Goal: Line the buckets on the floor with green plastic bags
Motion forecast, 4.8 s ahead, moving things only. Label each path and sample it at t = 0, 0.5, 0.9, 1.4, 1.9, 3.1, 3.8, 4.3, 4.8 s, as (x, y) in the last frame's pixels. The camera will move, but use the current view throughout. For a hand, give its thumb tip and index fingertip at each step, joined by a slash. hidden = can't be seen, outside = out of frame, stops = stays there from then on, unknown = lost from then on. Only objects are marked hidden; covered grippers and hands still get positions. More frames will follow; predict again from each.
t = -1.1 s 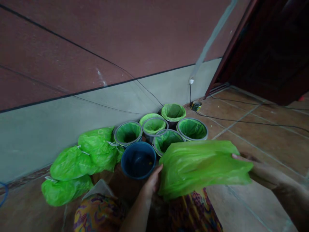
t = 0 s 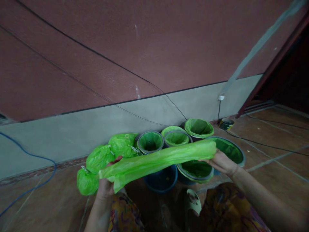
green plastic bag: (159, 162) (152, 176) (159, 167) (161, 175) (163, 177) (161, 177) (161, 177) (161, 179) (155, 187)
left hand: (116, 163)/(118, 161) (141, 174)/(147, 174) (160, 174)/(160, 168) (147, 169)/(150, 170) (143, 162)/(145, 159) (140, 165)/(141, 166) (145, 163)/(146, 166) (145, 166)/(147, 169) (138, 170)/(139, 173)
right hand: (201, 153)/(199, 153) (172, 173)/(166, 172) (158, 169)/(158, 167) (174, 169)/(171, 170) (169, 173)/(165, 163) unknown

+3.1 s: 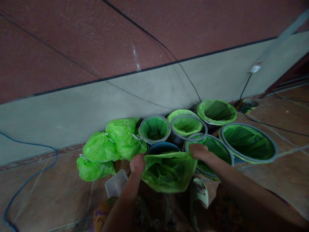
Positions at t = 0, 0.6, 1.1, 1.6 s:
green plastic bag: (168, 171) (167, 171) (168, 172) (160, 181)
left hand: (142, 158)/(144, 158) (148, 156)/(150, 158) (149, 157)/(150, 160) (141, 162)/(142, 165)

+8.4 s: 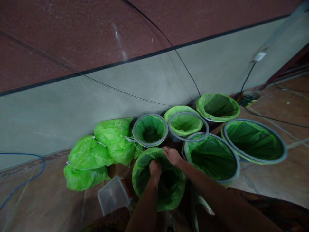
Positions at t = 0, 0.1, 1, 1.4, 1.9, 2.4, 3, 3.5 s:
left hand: (158, 161)/(159, 164) (158, 163)/(159, 165) (144, 161)/(142, 157) (140, 159)/(134, 154) (144, 153)/(145, 154) (140, 164)/(139, 160) (137, 154)/(140, 159) (142, 163)/(141, 160)
right hand: (164, 151)/(162, 151) (165, 153)/(164, 151) (160, 153)/(159, 151) (176, 164)/(178, 163) (155, 149)/(157, 152) (160, 155)/(160, 154) (160, 149)/(160, 148) (159, 156)/(157, 155)

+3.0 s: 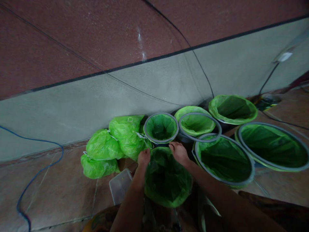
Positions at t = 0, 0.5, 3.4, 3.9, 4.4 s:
gray plastic bucket rim ring: (200, 128) (200, 128) (166, 173) (166, 171) (168, 173)
left hand: (148, 149)/(150, 154) (152, 158)/(151, 156) (140, 168)/(144, 171) (141, 170)/(143, 172) (145, 174)/(147, 176)
right hand: (171, 146)/(170, 146) (169, 153)/(167, 152) (186, 162)/(186, 163) (183, 157)/(182, 158) (186, 159)/(184, 158)

